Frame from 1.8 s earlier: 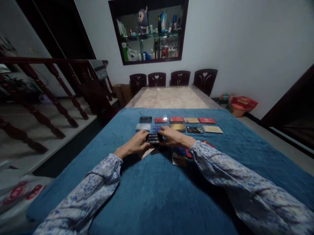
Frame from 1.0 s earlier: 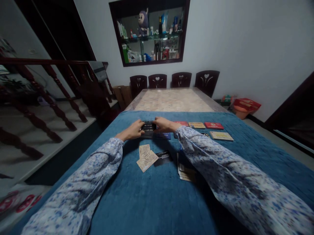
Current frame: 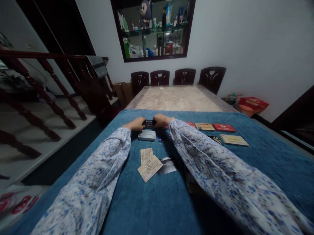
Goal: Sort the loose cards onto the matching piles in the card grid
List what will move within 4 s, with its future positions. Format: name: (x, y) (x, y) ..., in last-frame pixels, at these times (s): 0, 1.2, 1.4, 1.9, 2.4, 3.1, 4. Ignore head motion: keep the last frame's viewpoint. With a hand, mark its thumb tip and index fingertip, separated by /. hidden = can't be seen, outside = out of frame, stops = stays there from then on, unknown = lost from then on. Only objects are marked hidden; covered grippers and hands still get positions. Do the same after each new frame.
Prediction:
left hand: (143, 126)/(146, 125) (143, 126)/(147, 122) (142, 126)/(145, 120) (137, 131)/(140, 128) (141, 147)/(145, 144) (148, 171)/(144, 169) (146, 172)/(142, 176)
right hand: (154, 128)/(154, 124) (154, 127)/(153, 124) (153, 126)/(153, 123) (154, 123)/(153, 125) (158, 137)/(157, 139) (157, 162)/(153, 161) (156, 163)/(153, 165)

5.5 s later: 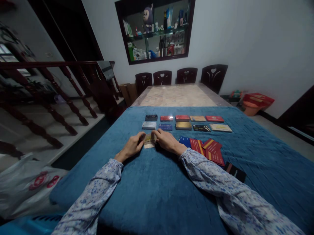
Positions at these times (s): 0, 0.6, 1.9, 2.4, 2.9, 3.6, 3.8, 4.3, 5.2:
beige printed card: (149, 139) (149, 138) (157, 136) (174, 133) (192, 130) (214, 126) (217, 124) stops
left hand: (143, 141)/(146, 137) (143, 143)/(147, 135) (153, 142)/(155, 134) (169, 139)/(171, 132) (186, 136)/(189, 131) (206, 131)/(205, 128) (209, 129)/(208, 126) (211, 129)/(209, 127) (209, 127)/(210, 130)
right hand: (158, 139)/(152, 135) (156, 140)/(152, 136) (165, 138)/(162, 135) (181, 135)/(179, 133) (201, 136)/(200, 134) (224, 131)/(221, 130) (225, 129)/(223, 128) (226, 128)/(224, 128) (224, 128)/(220, 129)

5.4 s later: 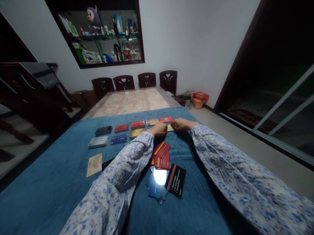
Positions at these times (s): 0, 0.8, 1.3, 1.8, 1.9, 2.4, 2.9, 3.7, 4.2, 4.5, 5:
red card with gold stripe: (162, 149) (162, 149) (163, 147) (164, 147) (164, 147) (164, 147) (165, 146) (164, 143) (163, 139) stops
left hand: (164, 131)/(165, 133) (160, 154)/(167, 149) (161, 156)/(166, 147) (163, 145)/(163, 139) (163, 144)/(161, 140) (162, 141)/(159, 138) (163, 150)/(160, 149) (159, 142)/(157, 146) (156, 138)/(160, 142) (155, 141)/(164, 137) (155, 142)/(163, 136)
right hand: (175, 128)/(173, 129) (177, 131)/(172, 127) (173, 139)/(168, 137) (170, 142)/(168, 140) (168, 143)/(167, 142) (163, 150)/(166, 145) (169, 148)/(170, 148) (169, 142)/(170, 146) (170, 136)/(166, 135) (172, 138)/(166, 134) (170, 139)/(166, 135)

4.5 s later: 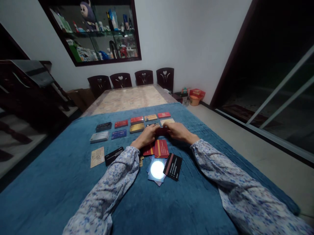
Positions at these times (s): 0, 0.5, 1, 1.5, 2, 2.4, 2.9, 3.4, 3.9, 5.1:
red card with gold stripe: (161, 131) (161, 131) (161, 130) (161, 131) (157, 131) (146, 131) (131, 129) (123, 125) stops
left hand: (153, 135)/(161, 131) (153, 136)/(161, 130) (154, 134)/(161, 127) (155, 135)/(158, 131) (151, 137)/(152, 132) (140, 136)/(144, 131) (126, 134)/(128, 131) (119, 131)/(120, 129) (117, 129)/(118, 128) (116, 131)/(120, 127)
right hand: (169, 131)/(164, 128) (167, 132)/(163, 129) (167, 132)/(161, 127) (166, 134)/(164, 128) (164, 136)/(162, 131) (154, 134)/(153, 132) (139, 131)/(138, 129) (131, 128)/(130, 124) (128, 126)/(128, 123) (130, 127)/(127, 125)

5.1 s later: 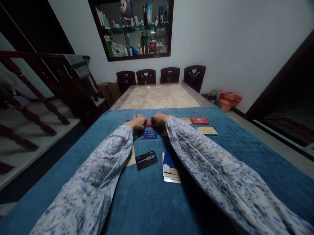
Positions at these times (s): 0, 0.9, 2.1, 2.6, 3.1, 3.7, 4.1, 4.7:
beige printed card: (132, 157) (132, 157) (125, 160) (122, 164) (118, 162) (119, 156) stops
left hand: (142, 127)/(146, 124) (135, 145)/(132, 145) (128, 157)/(127, 153) (123, 163)/(121, 164) (118, 156)/(120, 159) (116, 153)/(123, 150) (117, 153)/(123, 145) (118, 154)/(120, 148)
right hand: (157, 126)/(153, 123) (147, 130)/(143, 131) (135, 151)/(131, 150) (133, 155)/(129, 154) (132, 148)/(130, 151) (133, 146)/(126, 143) (133, 148)/(126, 144) (131, 150)/(127, 147)

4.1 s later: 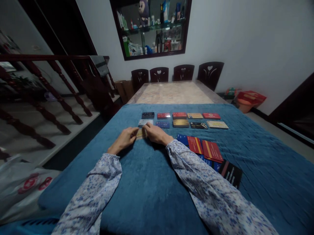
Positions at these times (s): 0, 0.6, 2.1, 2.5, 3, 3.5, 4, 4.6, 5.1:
beige printed card: (140, 133) (139, 134) (167, 127) (187, 126) (207, 122) (214, 120) stops
left hand: (135, 136)/(140, 131) (136, 138)/(137, 133) (162, 132)/(163, 128) (179, 130)/(180, 127) (198, 126)/(198, 124) (208, 125)/(207, 123) (206, 124)/(206, 126) (205, 125)/(206, 127) (209, 123)/(210, 123)
right hand: (148, 135)/(142, 130) (146, 136)/(143, 133) (176, 130)/(175, 129) (196, 130)/(196, 129) (215, 127)/(214, 125) (222, 124)/(221, 124) (220, 123)/(219, 124) (221, 124)/(217, 125) (219, 123)/(216, 124)

